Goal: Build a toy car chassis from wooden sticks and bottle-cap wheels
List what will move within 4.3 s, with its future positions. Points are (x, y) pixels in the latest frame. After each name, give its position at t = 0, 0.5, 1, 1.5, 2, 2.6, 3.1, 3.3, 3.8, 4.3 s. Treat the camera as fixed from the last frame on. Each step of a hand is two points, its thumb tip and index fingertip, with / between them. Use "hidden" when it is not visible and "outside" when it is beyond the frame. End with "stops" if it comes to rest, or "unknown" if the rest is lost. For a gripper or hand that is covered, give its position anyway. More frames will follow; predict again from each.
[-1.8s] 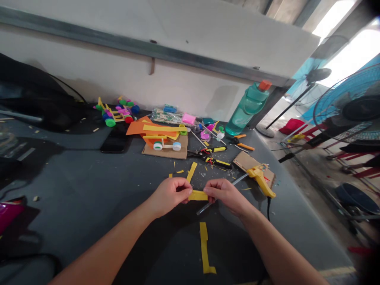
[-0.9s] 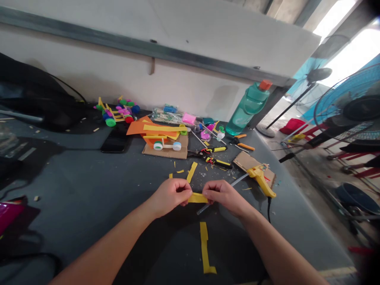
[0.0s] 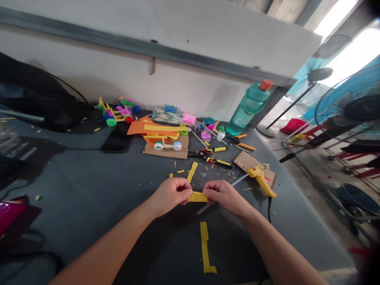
small folded yellow paper strip: (198, 197) (198, 196) (197, 193) (197, 189) stops
left hand: (192, 192)/(190, 197) (191, 194)/(190, 196) (192, 190)/(190, 194) (193, 183)/(194, 188) (194, 187)/(191, 191) (194, 187)/(192, 190) (194, 185)/(190, 193) stops
right hand: (202, 192)/(205, 199) (203, 192)/(205, 199) (203, 190)/(204, 196) (203, 185)/(203, 191) stops

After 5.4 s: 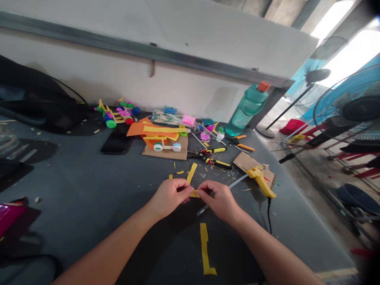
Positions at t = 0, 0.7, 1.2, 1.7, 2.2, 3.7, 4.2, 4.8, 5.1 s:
small folded yellow paper strip: (194, 194) (195, 193) (194, 188) (195, 189) (195, 191) (195, 193) (196, 191) (195, 187) (195, 186)

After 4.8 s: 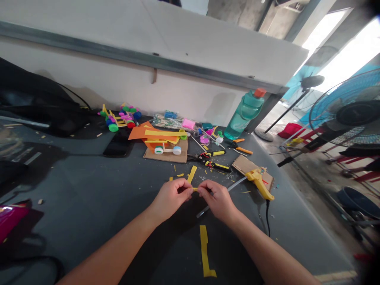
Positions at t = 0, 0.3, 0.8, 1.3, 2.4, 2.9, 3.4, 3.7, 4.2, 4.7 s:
left hand: (194, 190)/(193, 194) (193, 190)/(192, 194) (195, 189)/(194, 193) (194, 186)/(191, 197) (196, 190)/(195, 196) (194, 191)/(194, 199) (192, 182)/(190, 195) (195, 188)/(191, 197) (194, 190)/(191, 195) (194, 193)/(192, 196)
right hand: (199, 188)/(199, 193) (200, 187)/(200, 193) (199, 190)/(199, 191) (205, 184)/(199, 185) (200, 188)/(202, 196) (202, 185)/(200, 191) (201, 186)/(201, 195) (199, 189)/(198, 196) (198, 189)/(199, 195) (197, 192)/(196, 198)

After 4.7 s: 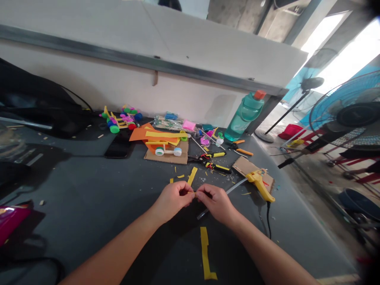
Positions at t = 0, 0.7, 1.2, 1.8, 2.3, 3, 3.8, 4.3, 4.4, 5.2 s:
small folded yellow paper strip: (195, 195) (196, 193) (199, 192) (197, 187) (197, 181) (197, 188) (198, 188) (198, 186) (197, 186) (180, 168)
left hand: (194, 195)/(193, 197) (197, 192)/(194, 198) (196, 193)/(195, 195) (194, 185)/(193, 191) (199, 188)/(200, 186) (195, 187)/(196, 192) (195, 189)/(194, 189) (192, 186)/(192, 190) (192, 185)/(192, 190) (174, 168)/(175, 170)
right hand: (198, 193)/(197, 199) (199, 192)/(198, 197) (198, 193)/(199, 195) (203, 188)/(200, 193) (197, 188)/(195, 198) (202, 188)/(201, 189) (203, 184)/(203, 187) (199, 188)/(200, 189) (200, 187)/(200, 190) (255, 187)/(261, 182)

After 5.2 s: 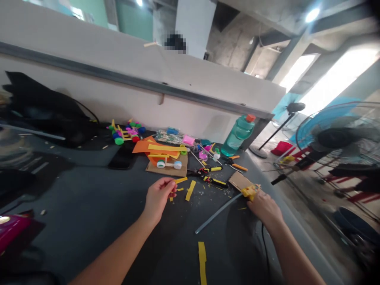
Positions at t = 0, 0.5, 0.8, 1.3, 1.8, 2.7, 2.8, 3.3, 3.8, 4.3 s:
small folded yellow paper strip: (181, 180) (175, 178) (173, 177) (178, 180) stops
yellow hot glue gun: (252, 193) (228, 182) (192, 198) (192, 199) (193, 199) (194, 200) (194, 200) (194, 200) (196, 198) (199, 196)
right hand: (250, 201)/(255, 197) (223, 187)/(217, 186) (189, 201)/(184, 208) (188, 203)/(185, 211) (189, 202)/(185, 212) (189, 203)/(188, 216) (189, 204)/(188, 216) (189, 205)/(189, 215) (191, 203)/(191, 214) (193, 201)/(193, 212)

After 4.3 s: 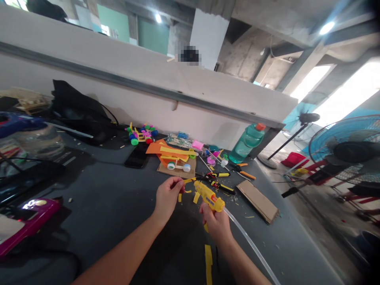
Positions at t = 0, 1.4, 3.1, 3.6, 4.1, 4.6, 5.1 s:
small folded yellow paper strip: (189, 180) (187, 180) (184, 177) (199, 193) (203, 196) stops
yellow hot glue gun: (209, 198) (210, 196) hidden (259, 195) stops
left hand: (183, 181)/(184, 183) (183, 181)/(183, 183) (180, 179)/(178, 180) (194, 191)/(193, 193) (199, 193)/(197, 195) stops

